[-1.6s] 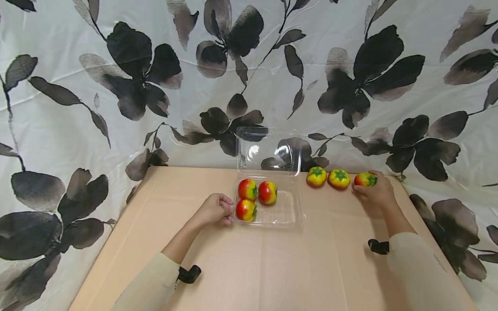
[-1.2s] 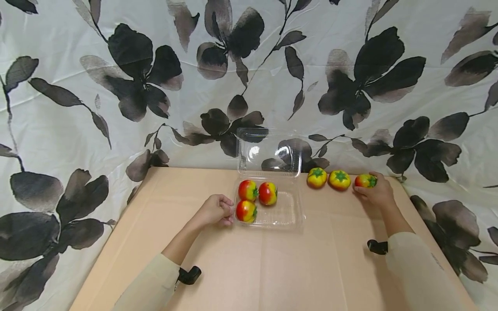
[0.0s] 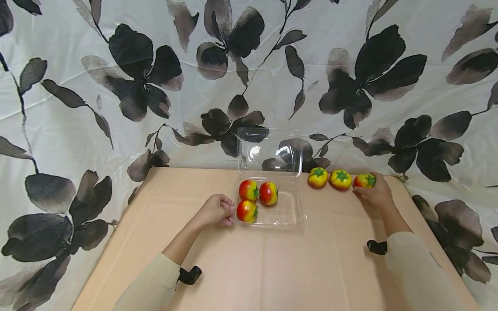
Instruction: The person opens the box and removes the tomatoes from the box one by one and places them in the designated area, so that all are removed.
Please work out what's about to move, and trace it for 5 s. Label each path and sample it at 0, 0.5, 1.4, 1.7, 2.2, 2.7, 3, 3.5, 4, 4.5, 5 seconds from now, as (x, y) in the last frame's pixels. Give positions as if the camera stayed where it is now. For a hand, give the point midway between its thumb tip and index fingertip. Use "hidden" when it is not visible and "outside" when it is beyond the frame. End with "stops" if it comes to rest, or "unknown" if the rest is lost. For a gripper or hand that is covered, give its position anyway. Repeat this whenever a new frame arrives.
right hand: (366, 180) (367, 180) (369, 178) (369, 179) (370, 179) (372, 181) (371, 180) (363, 179) (347, 182) (324, 186) (302, 191)

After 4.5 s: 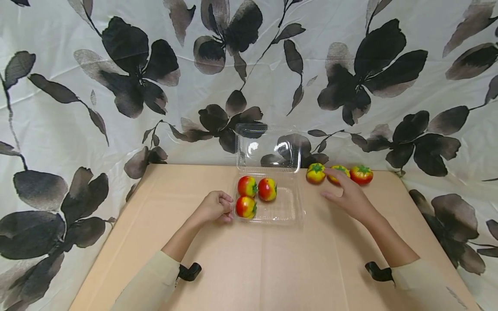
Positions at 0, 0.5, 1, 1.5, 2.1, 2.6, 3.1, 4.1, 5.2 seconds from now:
right hand: (323, 183) (301, 188) (282, 190) (269, 189) (263, 191) (261, 196) (259, 197) (259, 195) (265, 190)

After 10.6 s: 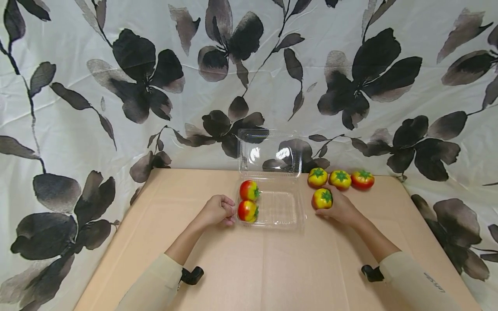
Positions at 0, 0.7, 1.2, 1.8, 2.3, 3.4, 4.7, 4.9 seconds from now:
right hand: (319, 199) (320, 199) (319, 198) (319, 197) (321, 196) (319, 190) (265, 186) (259, 187)

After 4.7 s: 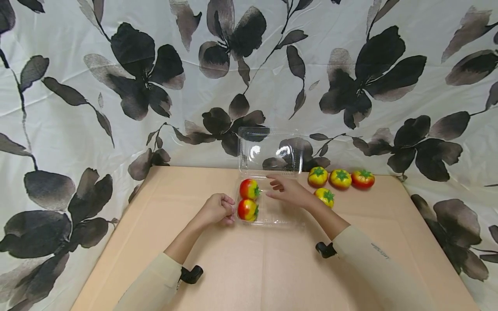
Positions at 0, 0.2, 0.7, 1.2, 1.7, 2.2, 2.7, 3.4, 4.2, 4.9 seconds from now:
red-yellow tomato: (249, 189) (249, 189) (249, 189) (249, 189) (249, 190) (249, 189) (250, 187) (252, 182) (256, 179) (260, 178)
right hand: (265, 185) (259, 186) (251, 186) (245, 185) (243, 186) (244, 186) (244, 184) (246, 179) (250, 175) (254, 175)

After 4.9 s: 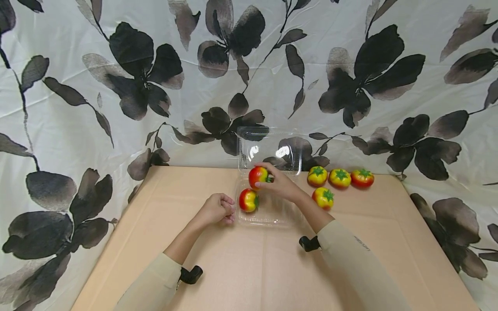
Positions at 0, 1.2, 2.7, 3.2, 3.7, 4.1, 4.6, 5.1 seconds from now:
red-yellow tomato: (260, 177) (294, 179) (344, 186) (353, 189) (354, 194) (354, 196) (351, 198) (348, 198)
right hand: (254, 174) (288, 177) (341, 184) (350, 187) (350, 191) (349, 194) (347, 196) (344, 197)

